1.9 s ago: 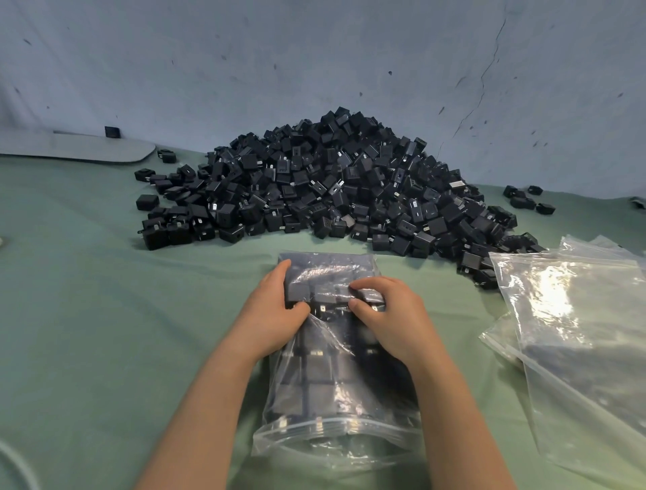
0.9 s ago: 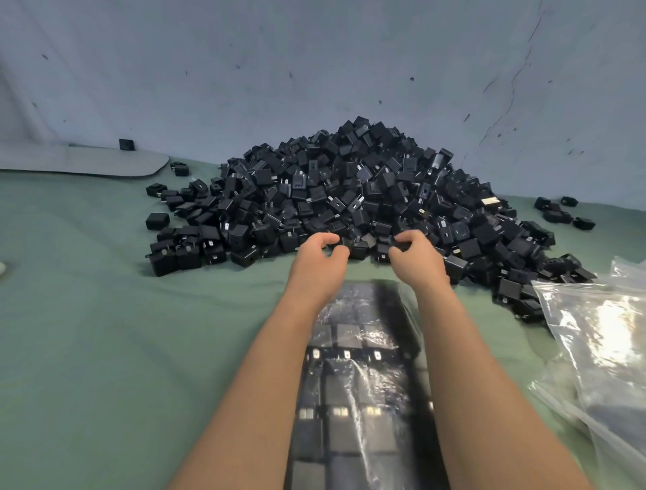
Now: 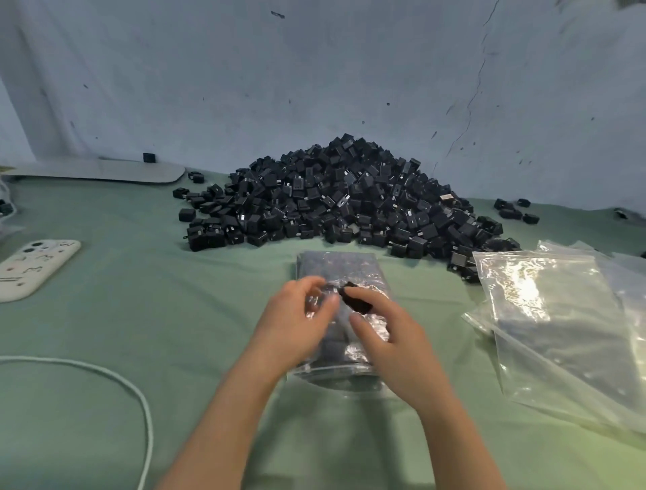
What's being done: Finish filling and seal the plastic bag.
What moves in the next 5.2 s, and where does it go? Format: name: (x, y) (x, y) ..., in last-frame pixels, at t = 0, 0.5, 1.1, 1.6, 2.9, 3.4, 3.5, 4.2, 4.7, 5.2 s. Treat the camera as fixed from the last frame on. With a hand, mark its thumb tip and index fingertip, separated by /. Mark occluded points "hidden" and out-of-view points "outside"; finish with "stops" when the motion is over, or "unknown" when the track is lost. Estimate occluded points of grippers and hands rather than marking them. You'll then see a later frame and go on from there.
clear zip bag of black chargers: (341, 318) (354, 313) (352, 313) (353, 313) (331, 318) (331, 318) (331, 318) (351, 313) (351, 308) (353, 313)
black plug charger: (355, 298) (362, 350) hidden hidden hidden hidden hidden hidden hidden hidden
black plug charger: hidden hidden hidden hidden (247, 228) (273, 234) (293, 244) (386, 396) hidden hidden
left hand: (336, 294)/(330, 279) (355, 328)/(358, 326) (313, 285)/(316, 271) (307, 290)/(303, 281) (236, 230)/(244, 228) (263, 216)/(277, 235) (288, 230)/(297, 240) (357, 351)/(358, 342) (359, 332)/(360, 331) (336, 299)/(325, 282)
right hand: (345, 311)/(336, 290) (356, 383)/(330, 363) (311, 326)/(303, 309) (311, 335)/(300, 304) (248, 226)/(251, 217) (284, 240)/(280, 237) (300, 261)/(297, 260) (375, 430)/(362, 438) (331, 352)/(326, 339) (322, 332)/(325, 302)

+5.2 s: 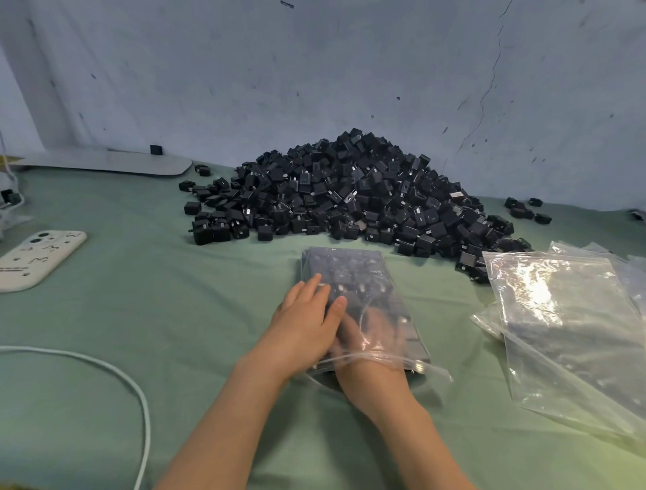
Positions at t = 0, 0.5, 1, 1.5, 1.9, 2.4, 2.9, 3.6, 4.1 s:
clear zip bag of black chargers: (358, 311) (359, 310) (359, 310) (359, 310) (359, 310) (359, 308) (343, 322) stops
black plug charger: hidden hidden hidden hidden hidden hidden hidden (317, 218) (341, 254)
left hand: (342, 297)/(330, 279) (344, 303)/(327, 285) (343, 303)/(327, 287) (345, 304)/(327, 287) (346, 302)/(331, 288) (350, 301)/(351, 297) (317, 229)/(321, 225) (302, 208)/(307, 212) (335, 244)/(342, 252)
right hand: (327, 331)/(330, 299) (328, 325)/(332, 297) (331, 326)/(334, 302) (334, 322)/(337, 302) (335, 319)/(337, 298) (327, 371)/(320, 350) (331, 227)/(327, 220) (330, 215)/(317, 210) (339, 270)/(322, 261)

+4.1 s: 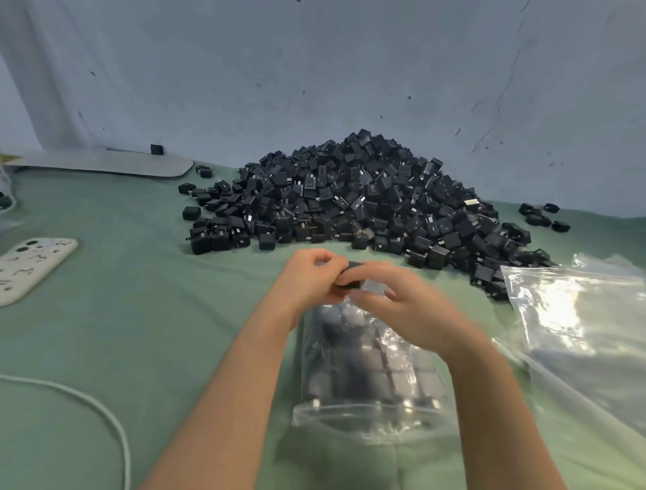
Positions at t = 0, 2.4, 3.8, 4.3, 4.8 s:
clear zip bag of black chargers: (368, 349) (360, 321) (348, 345) stops
black plug charger: hidden hidden hidden (341, 219) (369, 288)
left hand: (343, 262)/(351, 271) (399, 385)/(395, 383) (337, 243)/(338, 235) (320, 218)/(333, 222) (364, 279)/(367, 283)
right hand: (347, 295)/(329, 284) (362, 378)/(373, 354) (351, 247)/(349, 234) (334, 209)/(350, 218) (376, 317)/(366, 301)

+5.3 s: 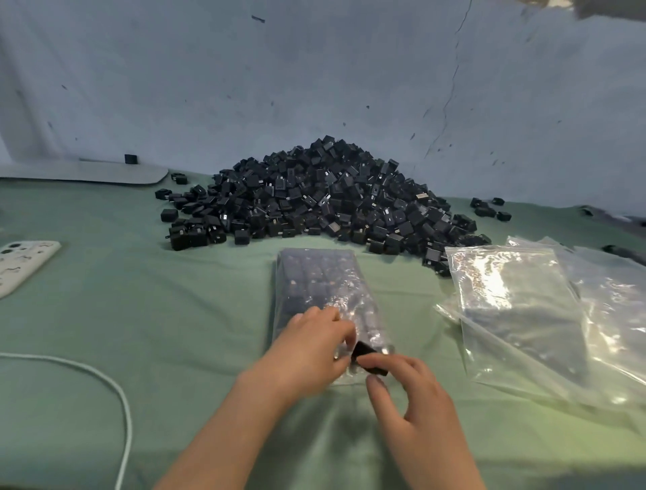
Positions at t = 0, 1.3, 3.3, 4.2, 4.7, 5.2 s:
left hand: (356, 348)/(357, 334) (367, 289)/(348, 301) (344, 287)/(345, 281) (273, 358)/(265, 338) (268, 357)/(273, 336) (262, 349)/(261, 334)
right hand: (358, 384)/(347, 370) (332, 314)/(342, 299) (327, 348)/(328, 320) (281, 378)/(286, 374) (295, 375)/(294, 374) (344, 365)/(345, 371)

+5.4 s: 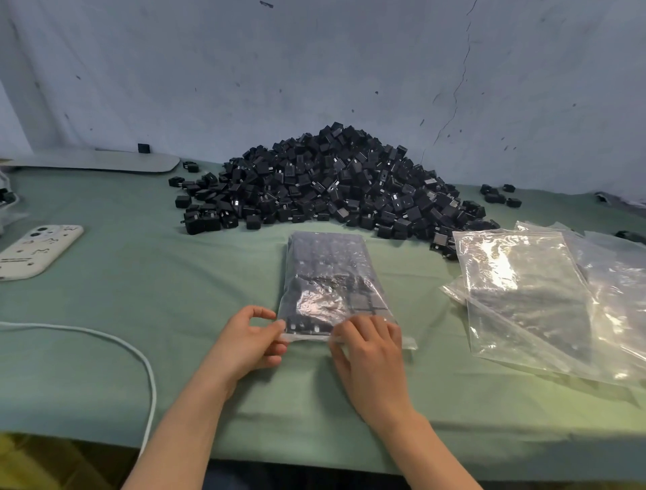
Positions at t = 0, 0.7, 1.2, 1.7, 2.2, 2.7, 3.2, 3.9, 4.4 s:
left hand: (284, 323)/(280, 317) (288, 330)/(280, 313) (287, 332)/(279, 316) (287, 326)/(280, 315) (271, 330)/(272, 315) (259, 324)/(260, 314) (374, 350)/(375, 374) (378, 337)/(386, 336) (367, 328)/(371, 333)
right hand: (339, 347)/(341, 343) (309, 345)/(308, 340) (303, 343)/(306, 343) (296, 335)/(298, 339) (294, 339)/(296, 344) (369, 345)/(369, 343) (385, 333)/(397, 335) (383, 333)/(395, 323) (382, 329)/(388, 313)

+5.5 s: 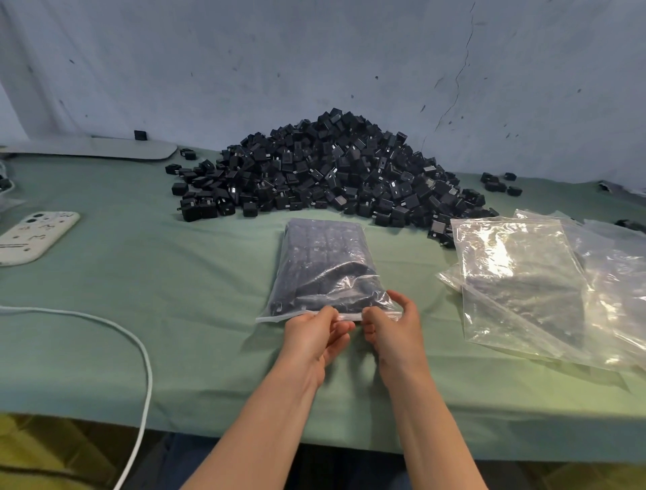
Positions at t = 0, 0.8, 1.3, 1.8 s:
left hand: (338, 313)/(340, 314) (324, 308)/(332, 317) (324, 306)/(331, 315) (314, 308)/(321, 317)
right hand: (366, 312)/(381, 290) (346, 307)/(384, 283) (334, 311)/(366, 274) (392, 322)/(410, 290)

